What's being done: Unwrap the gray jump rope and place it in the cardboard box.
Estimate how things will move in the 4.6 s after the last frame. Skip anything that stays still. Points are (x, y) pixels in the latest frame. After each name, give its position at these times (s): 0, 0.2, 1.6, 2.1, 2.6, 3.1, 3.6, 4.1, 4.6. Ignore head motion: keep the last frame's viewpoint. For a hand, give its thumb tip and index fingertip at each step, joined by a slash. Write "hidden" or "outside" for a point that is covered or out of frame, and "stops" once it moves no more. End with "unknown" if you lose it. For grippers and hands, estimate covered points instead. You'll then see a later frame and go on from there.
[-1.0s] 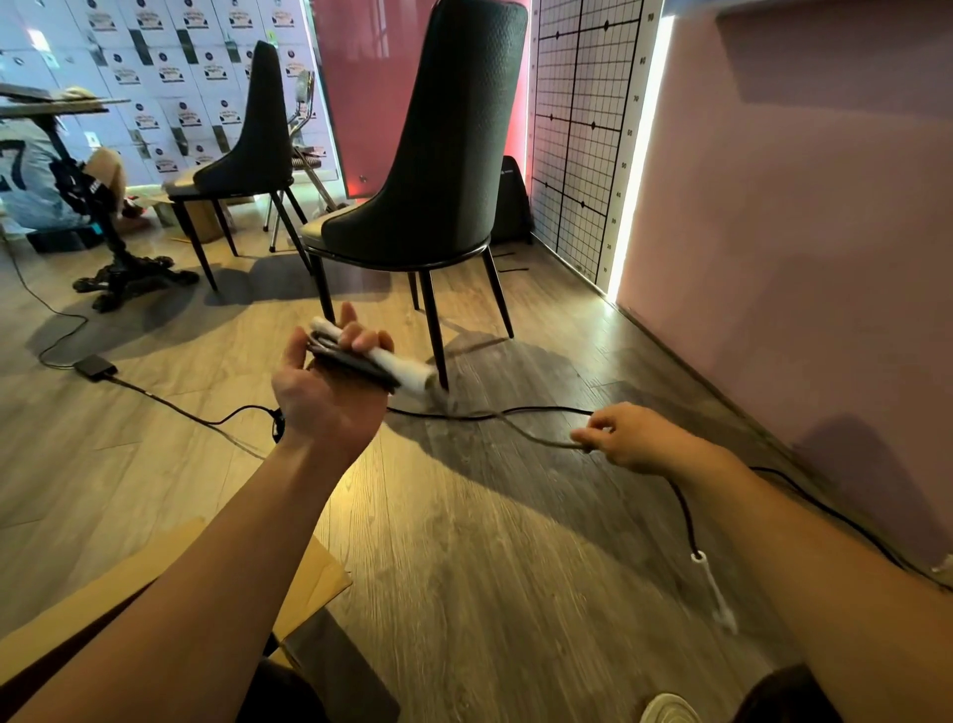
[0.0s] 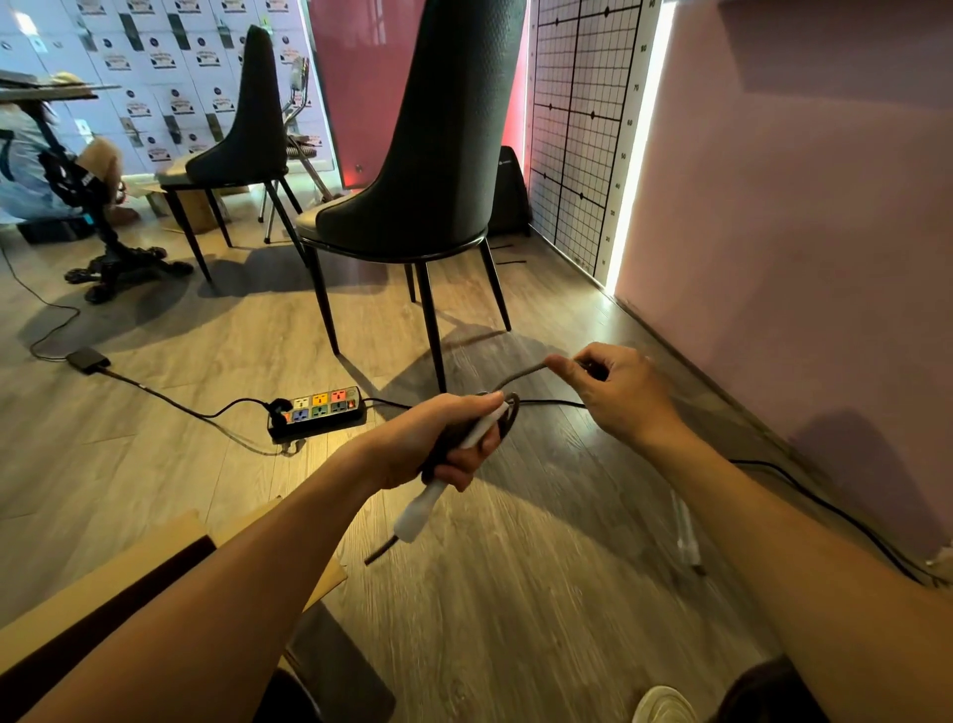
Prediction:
gray jump rope with white handles: (474, 432) (460, 402) (412, 422) (364, 423) (79, 513) outside outside (69, 665) (81, 677)
left hand: (503, 395)/(488, 446) (453, 347)/(470, 389) (445, 392)/(434, 412) (395, 386)/(399, 408) (228, 435)/(244, 441) outside (78, 627)/(55, 627) (128, 685)/(104, 681) (147, 688)/(119, 693)
right hand: (549, 356)/(568, 382) (536, 378)/(553, 418) (463, 371)/(478, 397) (407, 378)/(423, 372) (238, 434)/(262, 405) outside/(24, 515) (77, 620)/(108, 597) (124, 666)/(156, 639) (151, 663)/(172, 630)

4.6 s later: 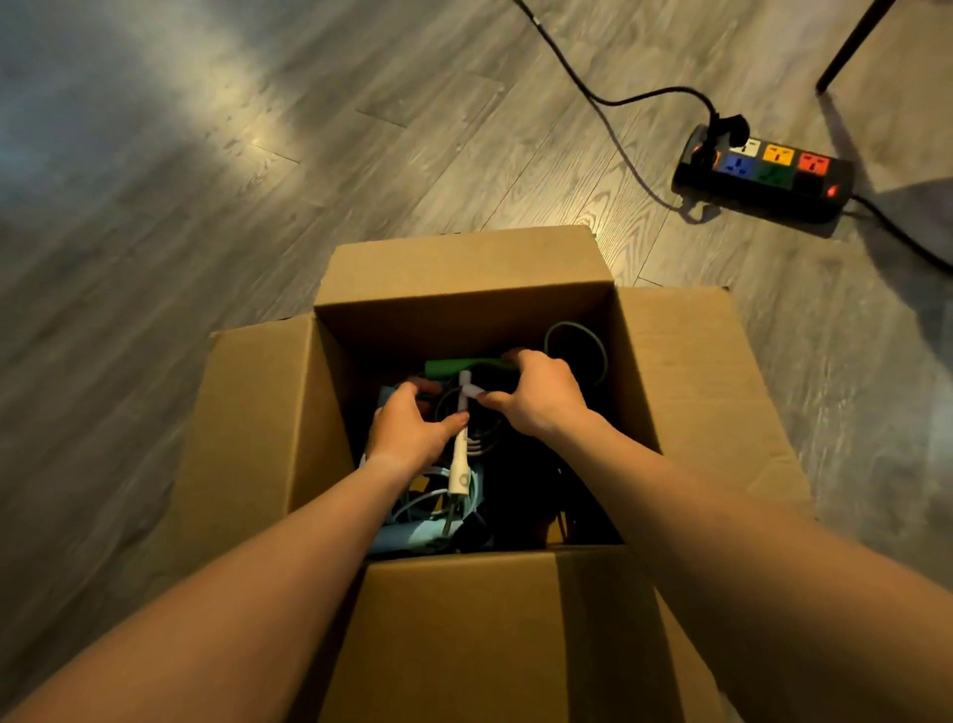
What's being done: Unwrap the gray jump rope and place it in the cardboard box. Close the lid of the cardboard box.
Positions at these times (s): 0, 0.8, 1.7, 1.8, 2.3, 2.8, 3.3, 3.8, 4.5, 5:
gray jump rope with white handles: (466, 417) (464, 437) (557, 630) (557, 630) (557, 630) (557, 630) (557, 630) hidden hidden hidden
cardboard box: (479, 455) (479, 455) (519, 452) (535, 443) (537, 425) (535, 407) (538, 400) (536, 373) (533, 351) (538, 329)
left hand: (466, 412)/(439, 391) (455, 413)/(423, 387) (283, 438)/(199, 375) (302, 401)/(243, 319) (362, 474)/(397, 427) (372, 397)/(392, 425) (276, 306)/(384, 380) (368, 303)/(378, 352) (430, 355)/(375, 309) (431, 153)/(454, 197)
right hand: (481, 391)/(504, 364) (510, 415)/(485, 382) (792, 434)/(864, 425) (813, 411)/(836, 390) (691, 520)/(659, 447) (679, 448)/(681, 452) (808, 324)/(705, 394) (657, 374)/(702, 366) (591, 387)/(635, 336) (602, 378)/(644, 325)

